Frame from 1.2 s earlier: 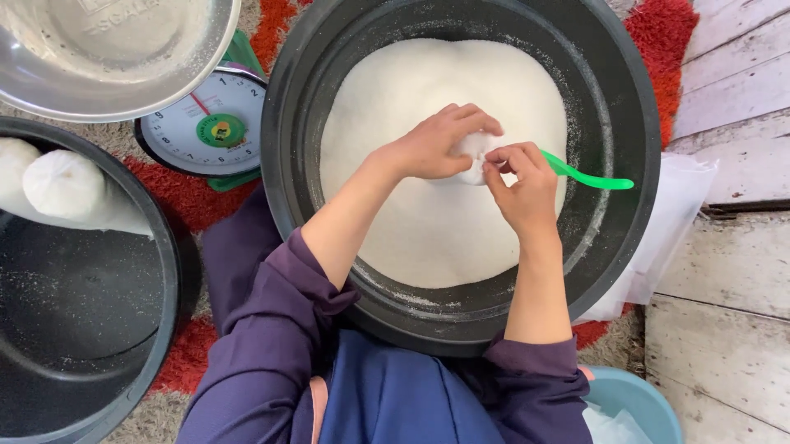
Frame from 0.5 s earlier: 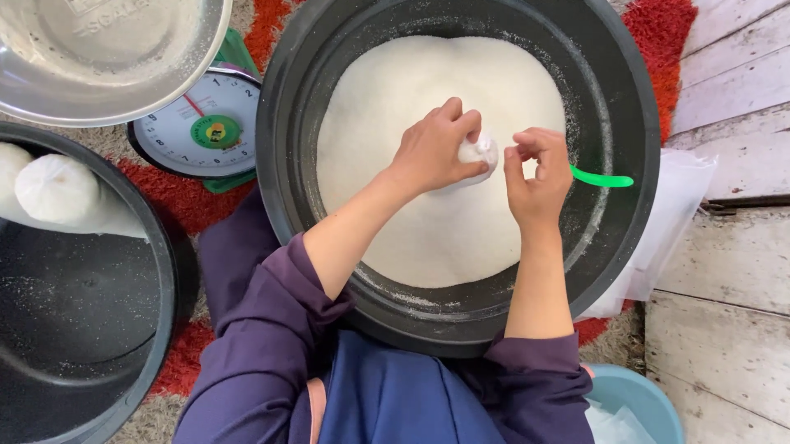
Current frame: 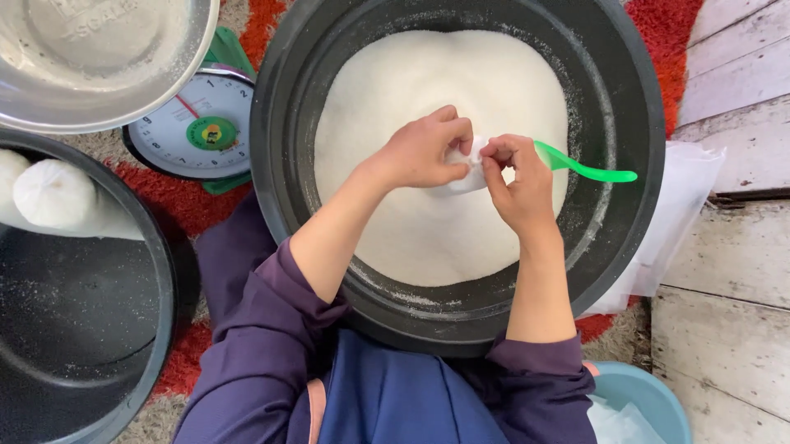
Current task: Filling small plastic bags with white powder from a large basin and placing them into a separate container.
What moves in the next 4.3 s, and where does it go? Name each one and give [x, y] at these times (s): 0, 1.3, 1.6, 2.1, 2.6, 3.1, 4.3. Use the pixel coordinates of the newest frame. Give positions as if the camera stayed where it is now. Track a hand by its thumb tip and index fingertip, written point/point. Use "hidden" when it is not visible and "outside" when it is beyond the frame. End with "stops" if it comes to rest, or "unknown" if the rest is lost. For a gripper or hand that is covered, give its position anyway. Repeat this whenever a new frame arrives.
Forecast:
left hand: [463, 175]/[459, 154] [473, 156]/[468, 151] [476, 156]/[470, 149] [474, 155]/[471, 149] [474, 157]/[469, 156] [474, 161]/[479, 148] [472, 131]/[464, 125]
right hand: [487, 155]/[490, 144] [488, 155]/[488, 143] [491, 152]/[493, 145] [492, 149]/[511, 150] [490, 157]/[494, 150] [496, 155]/[513, 142] [464, 153]/[490, 137]

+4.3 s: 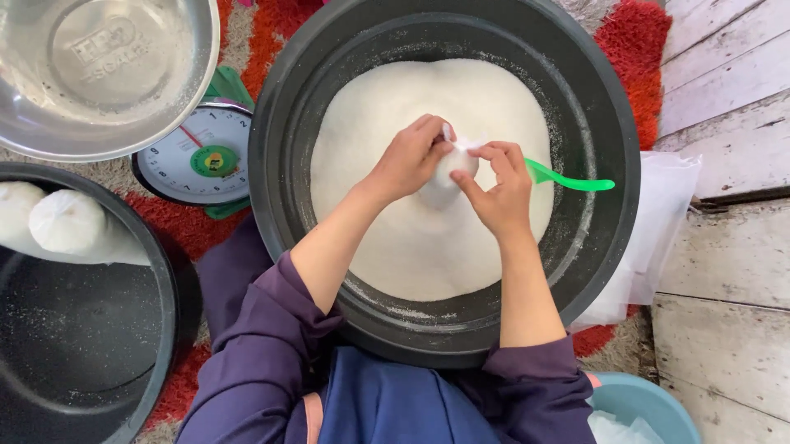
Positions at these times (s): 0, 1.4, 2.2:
right hand: [449, 169]/[471, 154] [466, 157]/[473, 159] [460, 165]/[464, 154]

